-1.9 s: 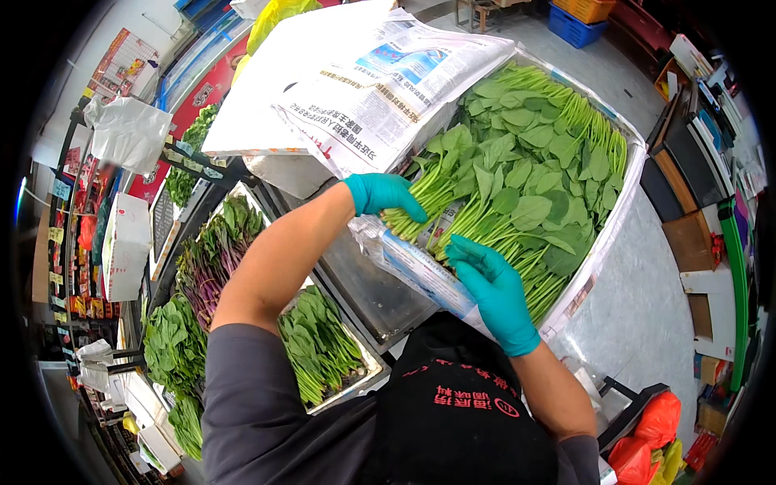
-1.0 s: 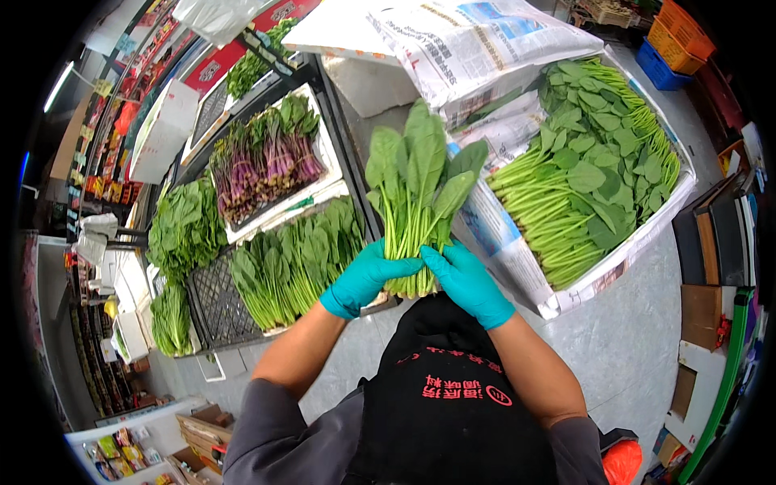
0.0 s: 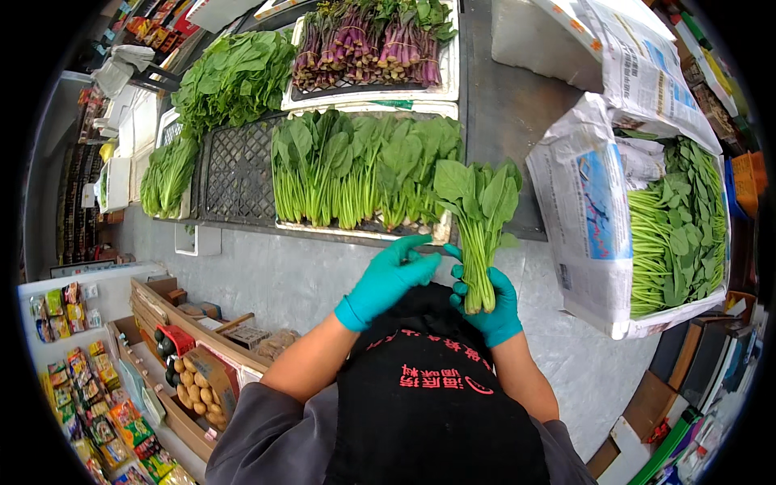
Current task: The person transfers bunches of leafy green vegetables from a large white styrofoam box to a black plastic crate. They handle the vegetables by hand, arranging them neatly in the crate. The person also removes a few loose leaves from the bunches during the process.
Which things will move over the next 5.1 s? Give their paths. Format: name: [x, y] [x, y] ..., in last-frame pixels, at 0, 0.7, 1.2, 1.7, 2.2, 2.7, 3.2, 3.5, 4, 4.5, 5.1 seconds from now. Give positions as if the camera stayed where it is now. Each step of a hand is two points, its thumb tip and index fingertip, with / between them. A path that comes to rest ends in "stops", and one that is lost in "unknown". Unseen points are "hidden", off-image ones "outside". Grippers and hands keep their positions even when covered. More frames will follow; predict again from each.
bunch of leafy greens: [478, 224] [303, 174] [333, 167] [351, 170] [358, 172] stops
loose green leaf: hidden hidden hidden hidden hidden [340, 271] [398, 262] [393, 232] [362, 250] [332, 252] [314, 297]
loose green leaf: hidden hidden hidden hidden hidden hidden hidden hidden [359, 210] [376, 211] [346, 296]
left hand: [429, 260]/[431, 237] [291, 170]/[310, 161] [330, 115]/[320, 105] [376, 183]/[378, 163] [360, 167]/[367, 156] [381, 172]/[389, 152] [353, 175]/[345, 145] [356, 220]/[358, 188] [360, 259]/[364, 253] [329, 257]/[332, 255] [312, 308]/[311, 292]
right hand: [496, 273]/[456, 255] [319, 218]/[315, 213] [350, 209]/[363, 200] [347, 212]/[369, 203] [372, 228]/[393, 216] [348, 254]/[339, 240] [386, 253]/[389, 246] [373, 225]/[390, 227] [368, 206]/[390, 195] [374, 213]/[397, 190] [319, 291]/[314, 291]

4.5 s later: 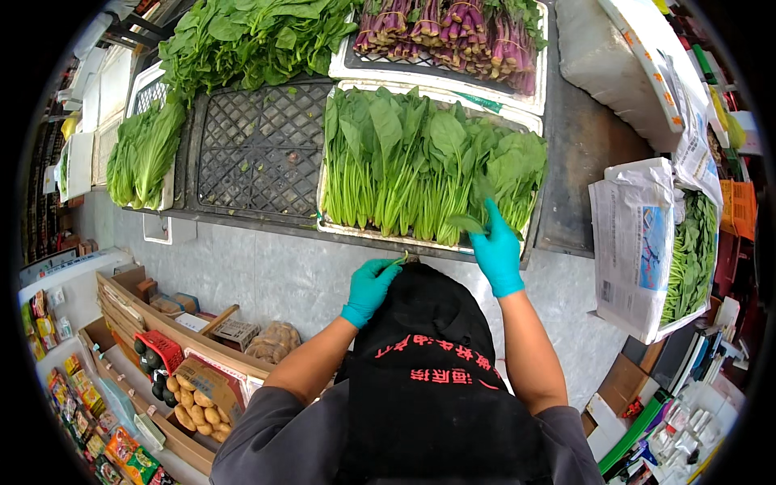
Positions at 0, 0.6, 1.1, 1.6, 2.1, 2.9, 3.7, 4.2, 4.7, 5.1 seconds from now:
loose green leaf: [398, 261] [389, 318] [293, 291] [189, 296] hidden hidden hidden hidden hidden hidden
loose green leaf: [466, 223] [425, 314] [318, 279] [182, 281] hidden hidden hidden hidden hidden hidden
left hand: [396, 268]/[395, 264] [389, 332]/[391, 316] [261, 329]/[246, 312] [223, 389]/[225, 388] [230, 345]/[236, 345] [270, 337]/[288, 329] [519, 347]/[526, 311] [684, 264]/[679, 225] [675, 248]/[651, 220] [679, 243]/[654, 229]
right hand: [466, 227]/[489, 202] [392, 310]/[382, 309] [295, 285]/[292, 287] [182, 290]/[189, 293] [103, 214]/[102, 202] [234, 343]/[240, 342] [404, 413]/[407, 409] [569, 409]/[569, 393] [680, 276]/[665, 265] [680, 260]/[668, 250]

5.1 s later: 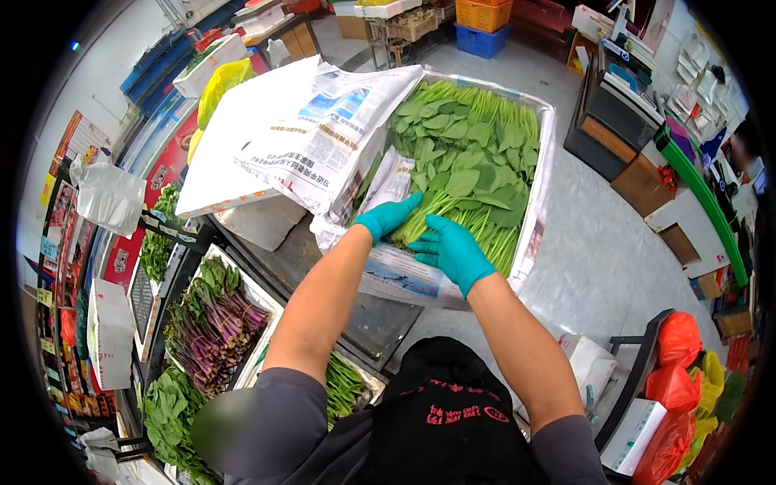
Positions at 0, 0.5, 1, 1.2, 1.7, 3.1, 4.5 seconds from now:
small bunch of leafy greens: [441, 198] [446, 202] [449, 216] [441, 243] [409, 380] [297, 405] hidden
left hand: [423, 196]/[411, 219] [424, 236]/[407, 205] [416, 256]/[404, 257] [417, 332]/[401, 303] [404, 385]/[414, 365] [236, 391]/[249, 380] [404, 240]/[376, 217]
right hand: [429, 216]/[422, 224] [460, 234]/[446, 235] [421, 242]/[399, 243] [414, 277]/[403, 273] [439, 406]/[434, 366] [327, 435]/[309, 410] [496, 308]/[496, 277]

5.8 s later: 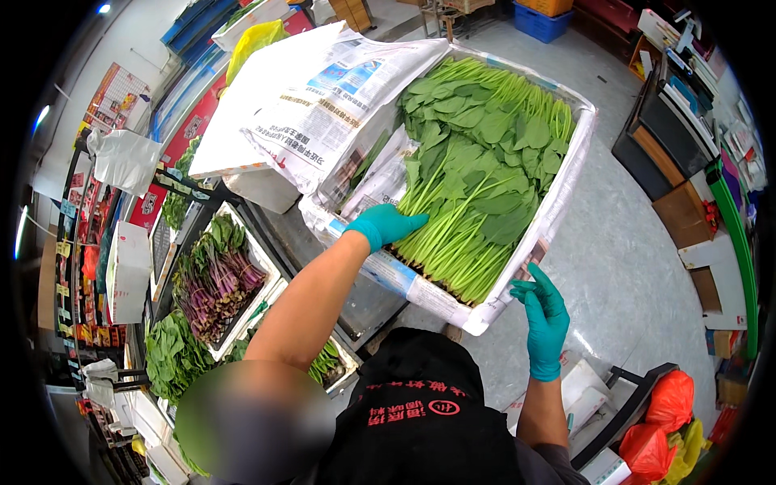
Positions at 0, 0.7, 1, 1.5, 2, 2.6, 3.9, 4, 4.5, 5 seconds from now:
large bunch of leafy greens: [429, 186] [417, 196] [414, 186] [406, 158] [351, 132] [288, 86] [264, 378] [253, 379] [230, 453] outside
left hand: [428, 221]/[393, 226] [416, 233]/[415, 216] [408, 218]/[405, 201] [383, 177]/[378, 185] [301, 149]/[309, 155] [212, 111]/[238, 119] [241, 409]/[262, 368] [234, 411]/[245, 373] [242, 460]/[232, 443] outside/[244, 481]
right hand: [527, 296]/[533, 271] [539, 296]/[542, 270] [543, 296]/[547, 272] [390, 218]/[366, 222] [369, 217]/[355, 218] [339, 173]/[347, 167] [279, 411]/[279, 392] [266, 411]/[267, 391] [229, 458]/[218, 452] outside

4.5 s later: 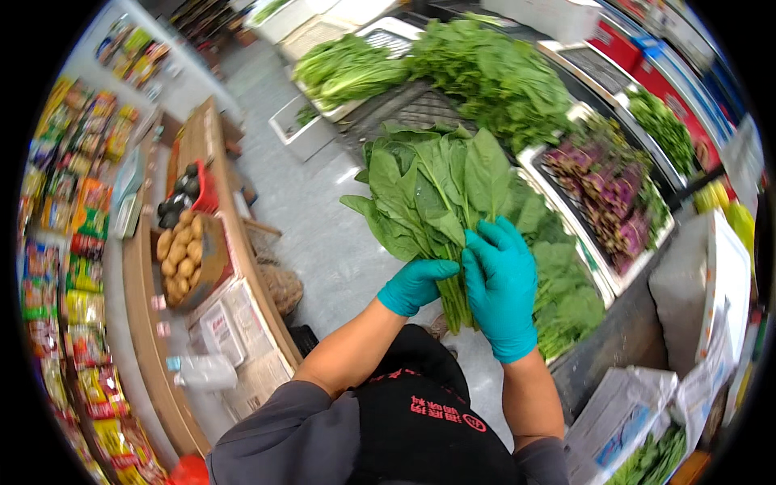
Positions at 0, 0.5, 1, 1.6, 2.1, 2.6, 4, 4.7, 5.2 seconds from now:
large bunch of leafy greens: [439, 218] [316, 193] [208, 189] [193, 153] [250, 119] [236, 112] [399, 223] [503, 215] [502, 231]
long loose green leaf: hidden [329, 198] [218, 221] hidden hidden hidden hidden hidden hidden
left hand: [449, 265]/[464, 231] [322, 215]/[344, 192] [204, 186]/[213, 174] [197, 147]/[202, 145] [242, 117]/[253, 122] [231, 110]/[252, 107] [415, 189]/[425, 215] [536, 183]/[536, 173] [527, 219]/[530, 196]
right hand: [466, 257]/[475, 232] [331, 217]/[331, 196] [224, 212]/[214, 209] [232, 109]/[238, 99] [257, 123]/[260, 130] [237, 114]/[230, 129] [328, 221]/[363, 228] [468, 232]/[477, 226] [450, 266]/[467, 283]

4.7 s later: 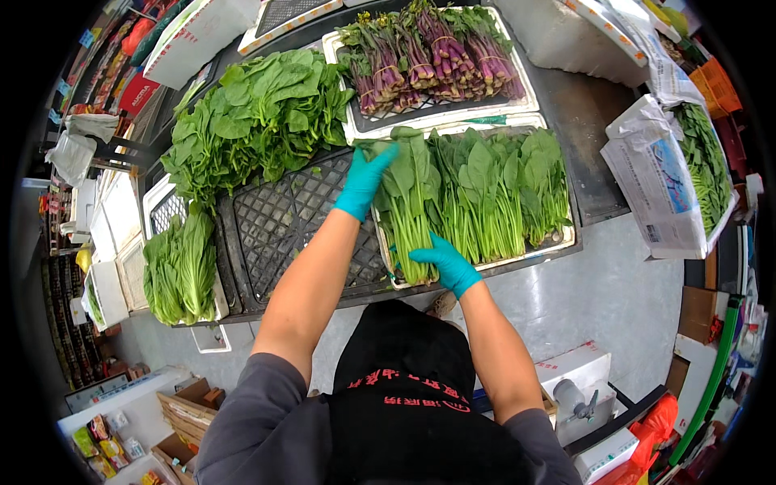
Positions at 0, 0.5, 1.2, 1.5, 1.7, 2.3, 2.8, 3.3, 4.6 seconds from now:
left hand: [392, 148]/[376, 138] [422, 174]/[396, 154] [374, 190]/[391, 185] [373, 182]/[381, 179] [346, 163]/[366, 167] [401, 258]/[392, 249] [416, 209]/[400, 217] [425, 215]/[409, 190] [374, 230]/[364, 204]
right hand: [411, 253]/[406, 235] [433, 280]/[455, 265] [394, 247]/[424, 206] [424, 240]/[450, 204] [449, 256]/[473, 225] [490, 285]/[485, 273] [443, 239]/[443, 236] [438, 229]/[441, 222] [513, 271]/[510, 260]

